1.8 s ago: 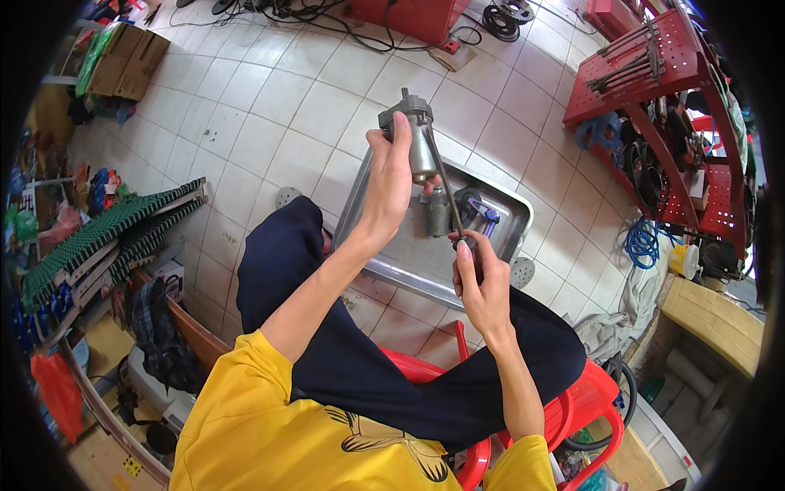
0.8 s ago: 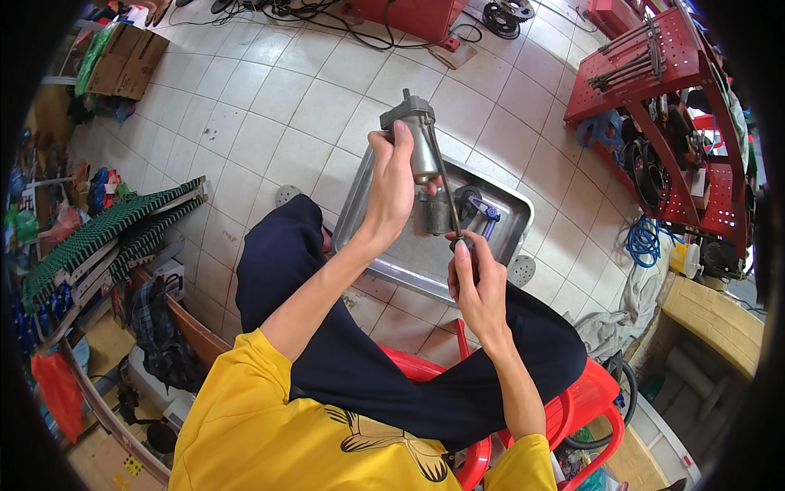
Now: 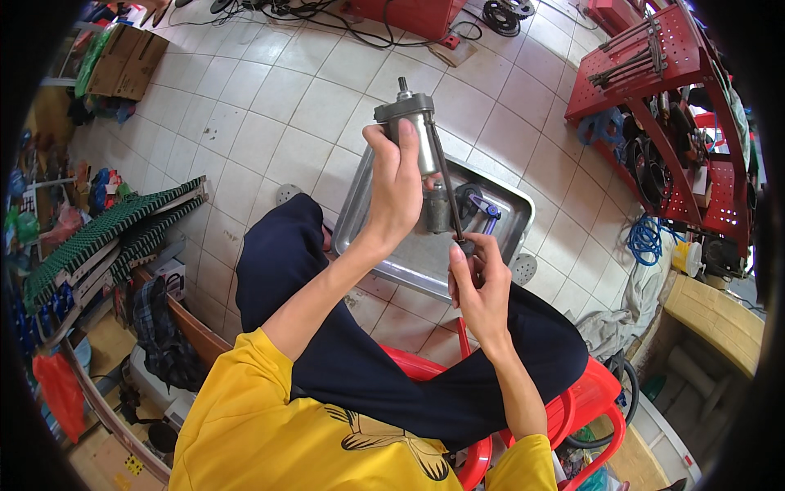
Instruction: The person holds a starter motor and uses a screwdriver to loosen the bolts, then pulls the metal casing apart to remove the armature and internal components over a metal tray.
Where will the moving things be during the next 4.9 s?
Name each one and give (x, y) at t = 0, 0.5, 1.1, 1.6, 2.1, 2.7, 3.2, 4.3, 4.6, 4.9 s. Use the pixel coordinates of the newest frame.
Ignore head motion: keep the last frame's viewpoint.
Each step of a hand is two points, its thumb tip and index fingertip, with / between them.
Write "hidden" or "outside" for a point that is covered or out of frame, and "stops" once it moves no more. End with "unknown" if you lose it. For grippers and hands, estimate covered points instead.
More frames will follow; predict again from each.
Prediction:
silver cylindrical starter motor: (415, 130) (411, 127) (412, 127) (419, 133) (422, 135) (436, 134) (444, 146) (407, 149) (394, 143) (390, 142)
long screwdriver with red and black handle: (453, 209) (452, 215) (448, 210) (455, 216) (445, 220) (463, 204) (507, 187) (478, 192) (466, 181) (466, 177)
left hand: (403, 119)/(404, 135) (407, 127)/(406, 137) (403, 129)/(409, 133) (406, 129)/(413, 136) (406, 130)/(413, 139) (447, 136)/(421, 127) (465, 165)/(443, 135) (427, 174)/(414, 126) (418, 169)/(400, 118) (415, 166)/(396, 116)
right hand: (451, 250)/(458, 243) (479, 238)/(444, 242) (463, 248)/(436, 243) (470, 242)/(438, 251) (466, 247)/(435, 254) (453, 245)/(459, 243) (530, 218)/(535, 209) (498, 225)/(517, 208) (488, 217)/(505, 200) (490, 210)/(507, 197)

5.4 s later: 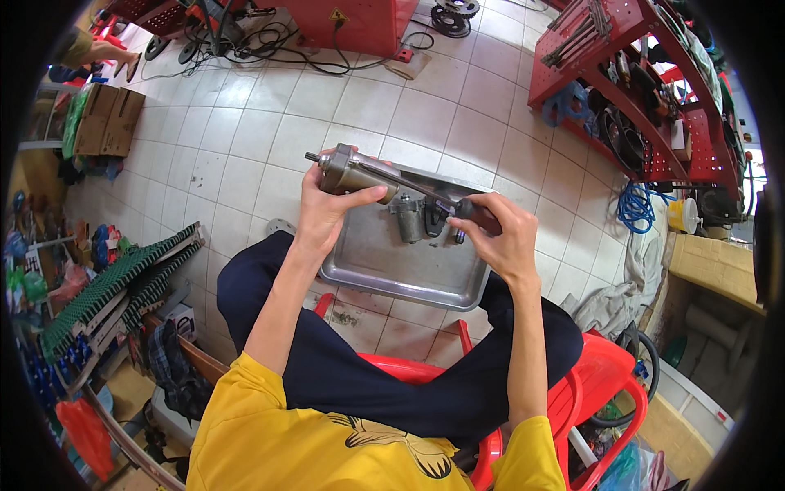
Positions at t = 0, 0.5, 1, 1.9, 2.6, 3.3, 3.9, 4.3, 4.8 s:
silver cylindrical starter motor: (356, 174) (352, 167) (332, 160) (296, 142) (324, 140) (331, 138) (330, 138) stops
long screwdriver with red and black handle: (426, 191) (420, 189) (407, 182) (366, 158) (384, 178) (386, 184) (382, 190) stops
left hand: (383, 192)/(359, 154) (376, 178)/(353, 141) (358, 169)/(331, 143) (306, 141)/(292, 128) (330, 138)/(321, 127) (339, 137)/(310, 124) (338, 136)/(317, 116) (331, 135)/(316, 113) (321, 132)/(321, 120)
right hand: (454, 218)/(470, 201) (448, 218)/(462, 197) (438, 211)/(453, 194) (392, 187)/(414, 174) (404, 217)/(419, 221) (405, 211)/(406, 233) (395, 219)/(391, 232) (387, 226)/(399, 241) (388, 223)/(397, 233)

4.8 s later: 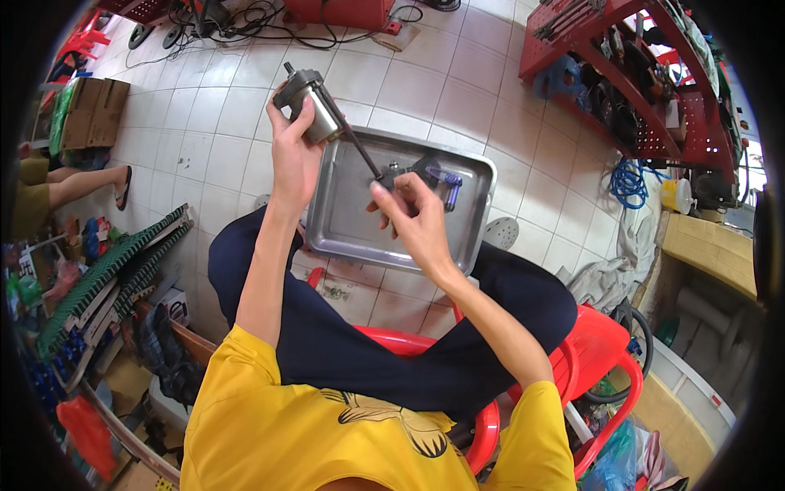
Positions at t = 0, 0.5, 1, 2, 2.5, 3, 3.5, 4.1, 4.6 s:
silver cylindrical starter motor: (310, 106) (311, 109) (315, 111) (322, 116) (320, 115) (321, 118) (330, 129) (325, 136) (323, 135)
long screwdriver with red and black handle: (365, 157) (365, 162) (367, 165) (362, 175) (363, 172) (361, 172) (364, 187) (357, 196) (356, 194)
left hand: (306, 96)/(306, 86) (302, 96)/(310, 91) (295, 92)/(321, 91) (292, 95)/(325, 96) (288, 95)/(324, 96) (289, 97)/(326, 97) (295, 103)/(342, 110) (297, 113)/(334, 116) (295, 113)/(332, 114)
right hand: (376, 186)/(386, 197) (377, 182)/(381, 200) (372, 188)/(382, 205) (370, 196)/(368, 219) (374, 194)/(377, 211) (371, 196)/(377, 216) (375, 210)/(368, 228) (355, 228)/(367, 233) (358, 225)/(364, 230)

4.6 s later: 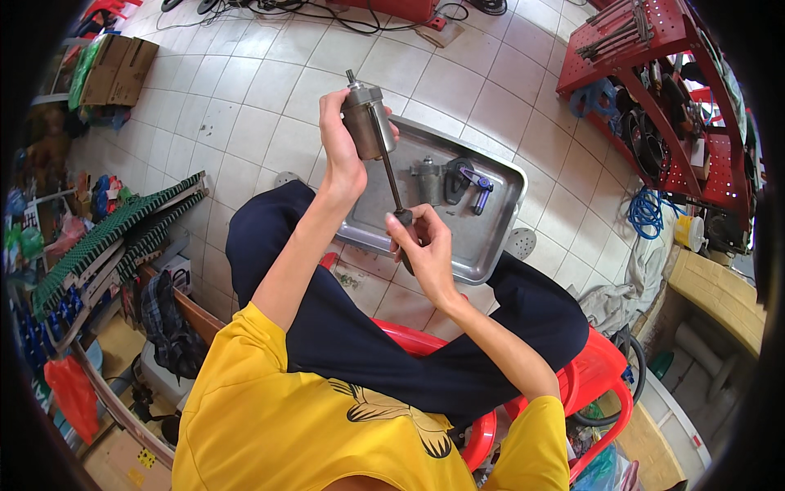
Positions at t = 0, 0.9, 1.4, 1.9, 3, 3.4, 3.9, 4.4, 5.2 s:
right hand: (391, 216)/(394, 222) (399, 207)/(395, 219) (403, 207)/(399, 221) (402, 207)/(403, 211) (406, 203)/(400, 213) (407, 204)/(395, 213) (413, 200)/(397, 220) (429, 192)/(399, 227) (407, 206)/(394, 219)

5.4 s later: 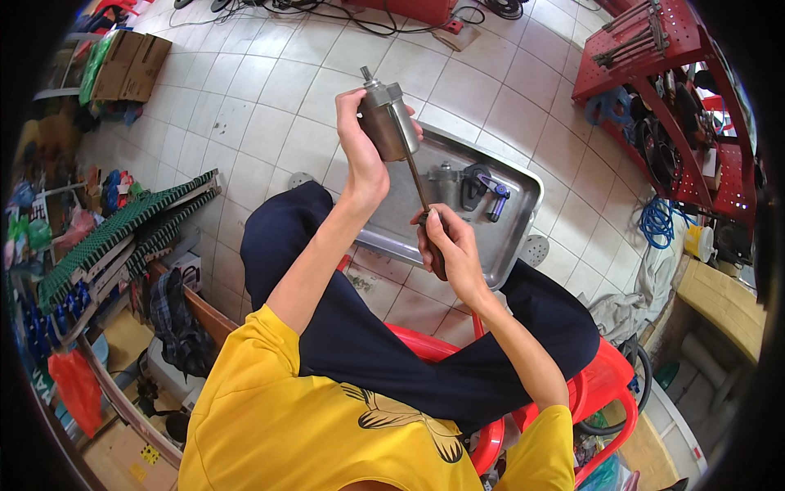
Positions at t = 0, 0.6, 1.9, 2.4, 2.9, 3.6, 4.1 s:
silver cylindrical starter motor: (386, 119) (383, 118) (455, 192) (441, 172) (432, 161) (442, 172) (443, 167)
long screwdriver with red and black handle: (421, 191) (420, 186) (485, 215) (484, 222) (559, 140) (535, 148) (538, 156)
left hand: (356, 91)/(400, 99) (347, 83)/(395, 96) (437, 138)/(484, 181) (414, 133)/(472, 164) (413, 134)/(454, 147) (434, 121)/(464, 160) (430, 117)/(454, 145)
right hand: (429, 210)/(413, 224) (426, 207)/(415, 219) (467, 221)/(483, 216) (469, 214)/(483, 218) (489, 142)/(513, 157) (464, 164)/(493, 174) (464, 166)/(491, 176)

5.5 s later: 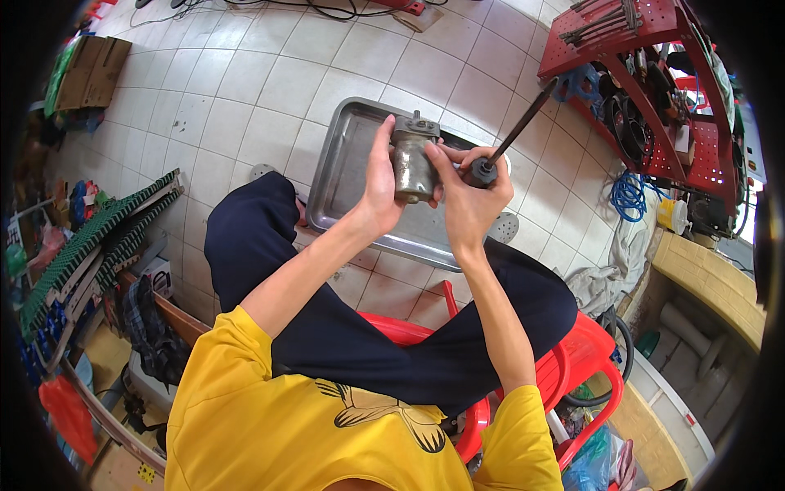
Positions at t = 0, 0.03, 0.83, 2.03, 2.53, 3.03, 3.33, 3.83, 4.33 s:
silver cylindrical starter motor: (415, 157) (415, 157) (415, 159) (411, 158) (410, 158) (399, 148) (393, 142) (381, 132) (368, 121)
long screwdriver with red and black handle: (508, 140) (507, 140) (508, 141) (496, 126) (503, 133) (547, 124) (506, 119) (469, 154) (452, 182)
left hand: (386, 117)/(442, 143) (386, 117)/(443, 143) (390, 118)/(443, 149) (375, 115)/(449, 149) (375, 120)/(438, 150) (367, 113)/(426, 137) (365, 110)/(421, 131) (351, 104)/(407, 117) (330, 94)/(386, 111)
right hand: (434, 146)/(462, 168) (434, 146)/(462, 168) (437, 144)/(464, 164) (431, 145)/(459, 154) (441, 139)/(464, 153) (541, 114)/(523, 127) (493, 148)/(491, 141) (451, 191)/(456, 167) (448, 197)/(456, 205)

